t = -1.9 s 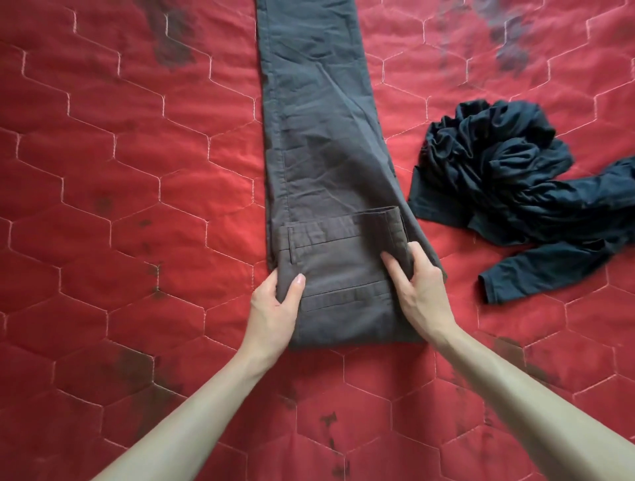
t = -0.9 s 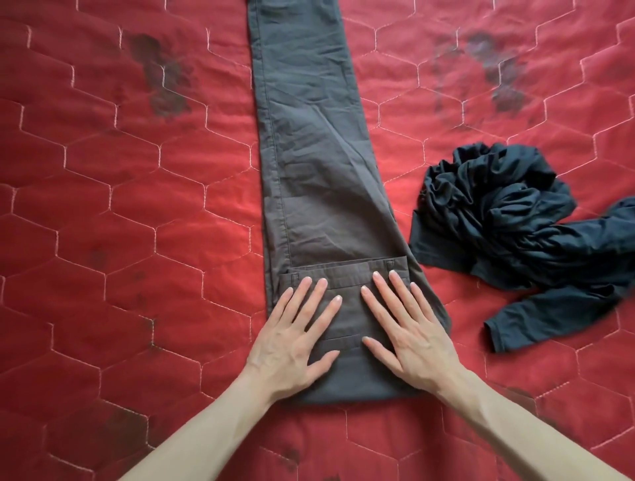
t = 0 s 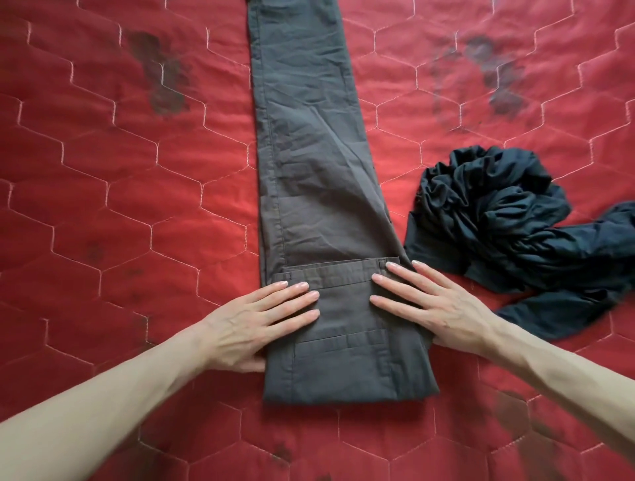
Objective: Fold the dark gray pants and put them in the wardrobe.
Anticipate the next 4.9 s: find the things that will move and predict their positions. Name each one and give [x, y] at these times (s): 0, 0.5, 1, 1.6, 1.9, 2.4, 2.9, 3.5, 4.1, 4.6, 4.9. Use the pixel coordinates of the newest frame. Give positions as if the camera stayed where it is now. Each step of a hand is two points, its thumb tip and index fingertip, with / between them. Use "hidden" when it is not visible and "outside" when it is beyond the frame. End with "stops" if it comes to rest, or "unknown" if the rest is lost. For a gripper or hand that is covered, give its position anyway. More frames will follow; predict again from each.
dark gray pants: [332, 238] [337, 246] [327, 250] [325, 237] [324, 237] [324, 237] [328, 245] [324, 307] [315, 242] stops
left hand: [281, 355]/[314, 303] [290, 338]/[307, 301] [270, 313]/[275, 334] [260, 259]/[256, 277] [286, 277]/[264, 236] [321, 332]/[318, 274] [289, 349]/[316, 289] [277, 351]/[271, 361] [265, 236]/[255, 212] [283, 254]/[263, 213] [311, 296]/[299, 249]
right hand: [413, 317]/[374, 290] [407, 317]/[387, 294] [407, 300]/[407, 297] [397, 264]/[422, 248] [370, 280]/[393, 247] [350, 316]/[350, 274] [383, 360]/[354, 297] [412, 348]/[410, 338] [377, 193]/[380, 205] [344, 250]/[353, 209] [335, 271]/[344, 228]

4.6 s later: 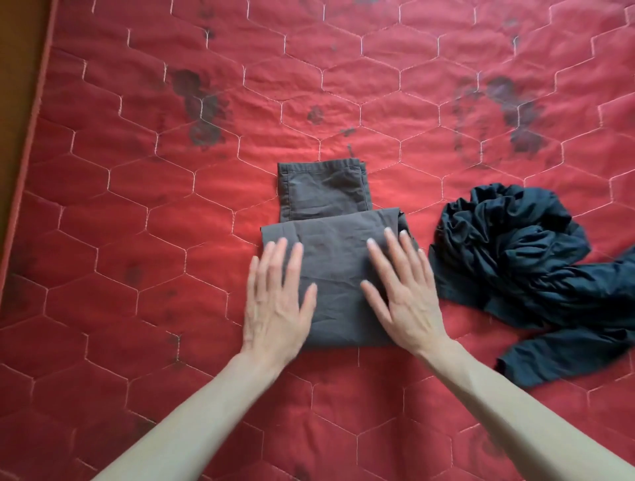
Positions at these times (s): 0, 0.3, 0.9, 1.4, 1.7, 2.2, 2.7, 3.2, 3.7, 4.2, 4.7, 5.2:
dark gray pants: [337, 268] [337, 268] [343, 271] [347, 321] [343, 325] [339, 300] [338, 303] [331, 313] [334, 318] [385, 392] hidden hidden
left hand: [310, 283]/[293, 244] [333, 322]/[323, 276] [312, 335]/[326, 288] [287, 363]/[293, 307] [273, 311]/[249, 290] [300, 311]/[271, 300] [320, 316]/[298, 315] [316, 349]/[308, 329] [310, 348]/[295, 312] [301, 475]/[268, 338] unknown
right hand: [367, 280]/[377, 242] [357, 299]/[366, 258] [383, 349]/[369, 292] [408, 349]/[409, 329] [400, 305]/[414, 282] [386, 283]/[405, 256] [385, 295]/[406, 283] [371, 287]/[367, 295] [360, 322]/[361, 304] [503, 468]/[464, 321] unknown

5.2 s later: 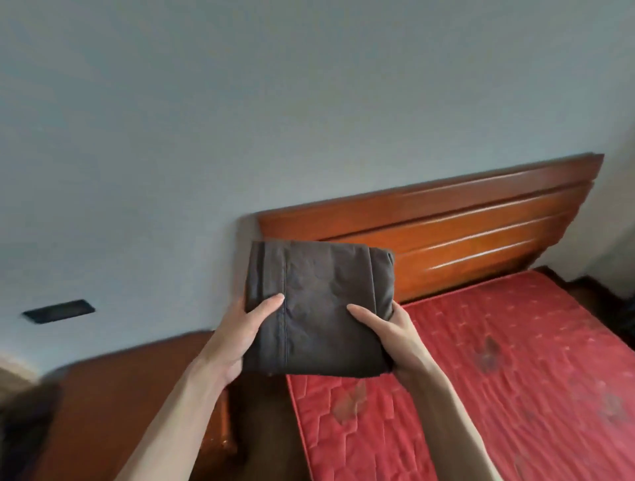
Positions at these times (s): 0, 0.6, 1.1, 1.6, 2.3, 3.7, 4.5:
dark gray pants: [319, 308] outside outside outside outside outside outside
left hand: [285, 296]/[282, 281] outside outside outside outside outside unknown
right hand: [349, 309]/[354, 301] outside/[12, 318] outside outside outside outside unknown

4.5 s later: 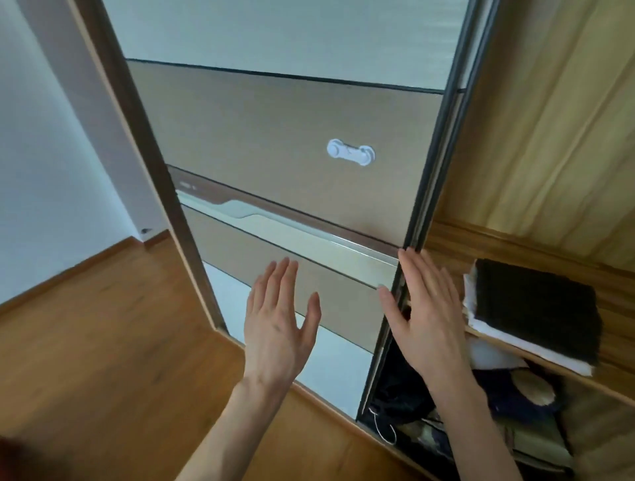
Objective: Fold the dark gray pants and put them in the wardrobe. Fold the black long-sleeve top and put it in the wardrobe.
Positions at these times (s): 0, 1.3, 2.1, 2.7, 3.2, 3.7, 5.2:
right hand: [384, 288]/[403, 252] outside unknown

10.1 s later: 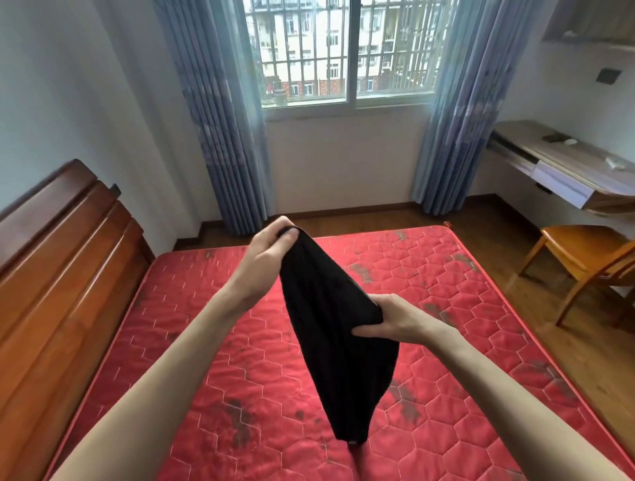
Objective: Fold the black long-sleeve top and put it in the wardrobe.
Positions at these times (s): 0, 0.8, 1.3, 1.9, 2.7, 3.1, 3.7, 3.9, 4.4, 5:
black long-sleeve top: [339, 327] [307, 319] [326, 324] [332, 336] [318, 312] [316, 277] [328, 309] [336, 335] [334, 404] [333, 408]
left hand: [295, 232]/[293, 248] [237, 232]/[235, 247] [313, 245]/[309, 247] [333, 233]/[341, 237] [237, 231]/[243, 232] [237, 195]/[237, 208] [254, 287]/[249, 299] [245, 307]/[236, 319] [275, 331]/[262, 342] [284, 337]/[281, 340]
right hand: [354, 332]/[355, 318] [394, 253]/[402, 248] [352, 227]/[352, 238] [353, 326]/[340, 280] [374, 280]/[377, 274] [399, 201]/[395, 199] [420, 279]/[413, 288] [424, 289]/[417, 297] [398, 320]/[394, 329] [373, 332]/[379, 335]

